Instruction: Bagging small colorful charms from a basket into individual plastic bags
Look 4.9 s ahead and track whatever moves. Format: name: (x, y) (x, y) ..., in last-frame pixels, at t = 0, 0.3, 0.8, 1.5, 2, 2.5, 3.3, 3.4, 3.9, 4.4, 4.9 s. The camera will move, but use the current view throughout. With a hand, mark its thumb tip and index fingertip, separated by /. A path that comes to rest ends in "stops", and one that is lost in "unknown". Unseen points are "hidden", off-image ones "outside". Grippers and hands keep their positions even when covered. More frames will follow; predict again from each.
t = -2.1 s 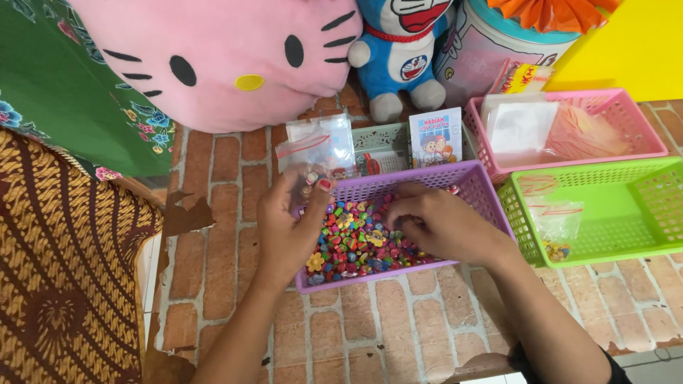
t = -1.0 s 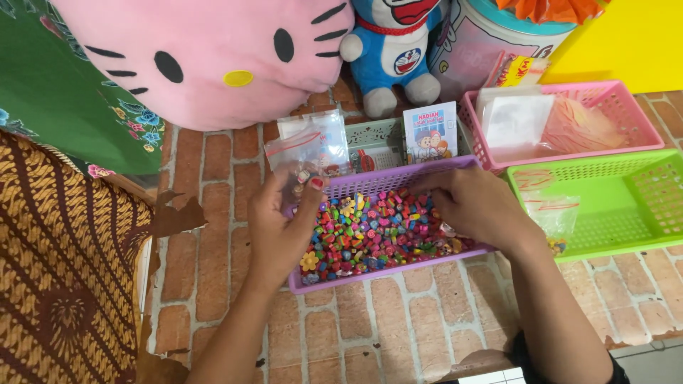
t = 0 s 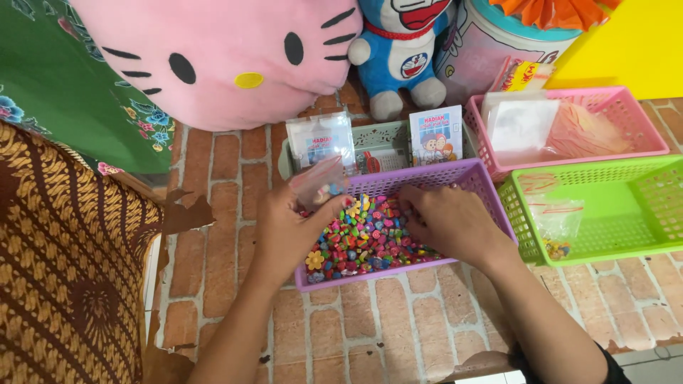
small clear zip bag with red seal: (320, 183) (325, 180) (328, 180) (371, 210) (375, 219) (368, 233) (366, 224) (366, 224) (367, 215) (370, 220) (372, 210)
small round blue, white and red charm: hidden (396, 209) (422, 170) (397, 197) (386, 206) (381, 220) (373, 214) (373, 214) (379, 201) (372, 205) (378, 200)
left hand: (348, 197)/(339, 163) (344, 198)/(341, 157) (352, 208)/(351, 180) (369, 234)/(368, 220) (363, 211)/(372, 204) (376, 231)/(369, 220) (369, 212)/(371, 203) (366, 211)/(370, 202) (363, 205)/(371, 171) (360, 204)/(367, 201) (356, 204)/(354, 171)
right hand: (411, 222)/(412, 210) (401, 222)/(393, 198) (414, 176)/(425, 169) (398, 200)/(388, 191) (392, 206)/(379, 201) (382, 219)/(374, 219) (376, 223)/(377, 219) (377, 223)/(376, 220) (381, 211)/(381, 210) (380, 214)/(378, 210) (391, 206)/(386, 204)

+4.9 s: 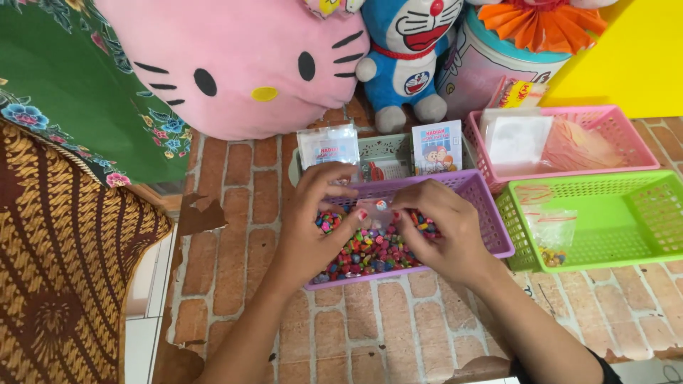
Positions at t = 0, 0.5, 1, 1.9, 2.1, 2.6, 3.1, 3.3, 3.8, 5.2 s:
small clear zip bag with red seal: (376, 214) (377, 215) (377, 216) (378, 205) (378, 200) (380, 207) (376, 227) (375, 232) (368, 236) (371, 227)
small round blue, white and red charm: (381, 205) (383, 203) (380, 210) (375, 223) (376, 223) (375, 220) hidden hidden hidden hidden
left hand: (361, 208)/(359, 178) (364, 209)/(365, 200) (364, 206)/(362, 200) (379, 238)/(374, 216) (379, 238)/(374, 215) (364, 213)/(364, 196) (371, 220)/(373, 234) (371, 222)/(372, 240) (370, 240)/(364, 239) (365, 218)/(356, 220)
right hand: (394, 210)/(389, 209) (400, 203)/(393, 205) (395, 207)/(386, 207) (383, 218)/(379, 212) (388, 211)/(383, 214) (386, 209)/(383, 210) (379, 217)/(376, 224) (381, 219)/(380, 231) (376, 233)/(384, 242) (378, 223)/(380, 234)

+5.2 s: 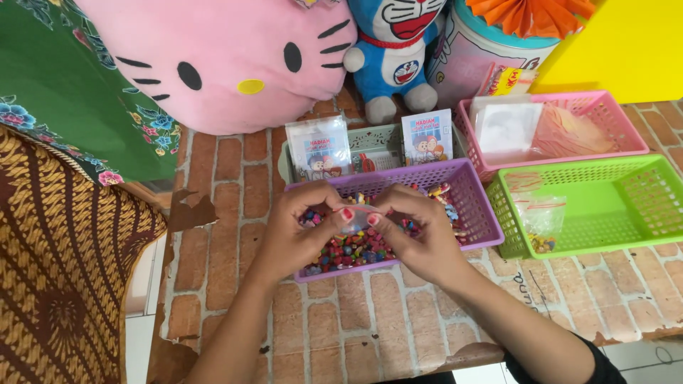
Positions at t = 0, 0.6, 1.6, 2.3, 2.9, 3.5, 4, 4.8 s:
small clear zip bag with red seal: (360, 219) (364, 210) (365, 178) (356, 178) (332, 184) (324, 192) (364, 222) (358, 232)
left hand: (353, 209)/(345, 212) (356, 201)/(363, 200) (343, 212)/(347, 166) (346, 205)/(336, 160) (350, 197)/(344, 160) (313, 184)/(339, 170) (362, 224)/(361, 228) (363, 216)/(358, 212)
right hand: (368, 214)/(369, 225) (376, 207)/(375, 211) (396, 183)/(371, 180) (398, 193)/(375, 179) (379, 214)/(355, 184) (381, 200)/(364, 171) (365, 218)/(354, 206) (368, 218)/(360, 203)

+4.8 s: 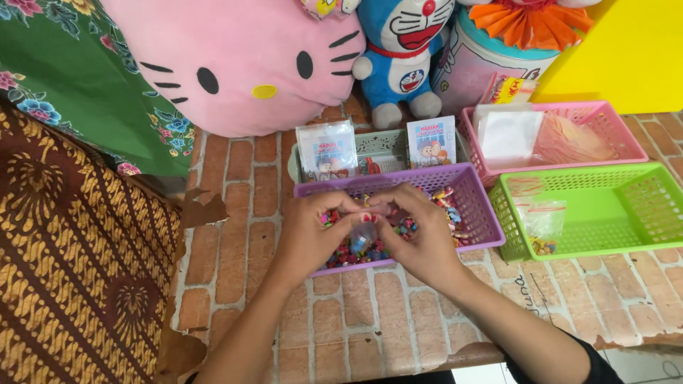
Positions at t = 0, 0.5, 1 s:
left hand: (368, 216)/(364, 212) (367, 214)/(349, 213) (356, 209)/(370, 197)

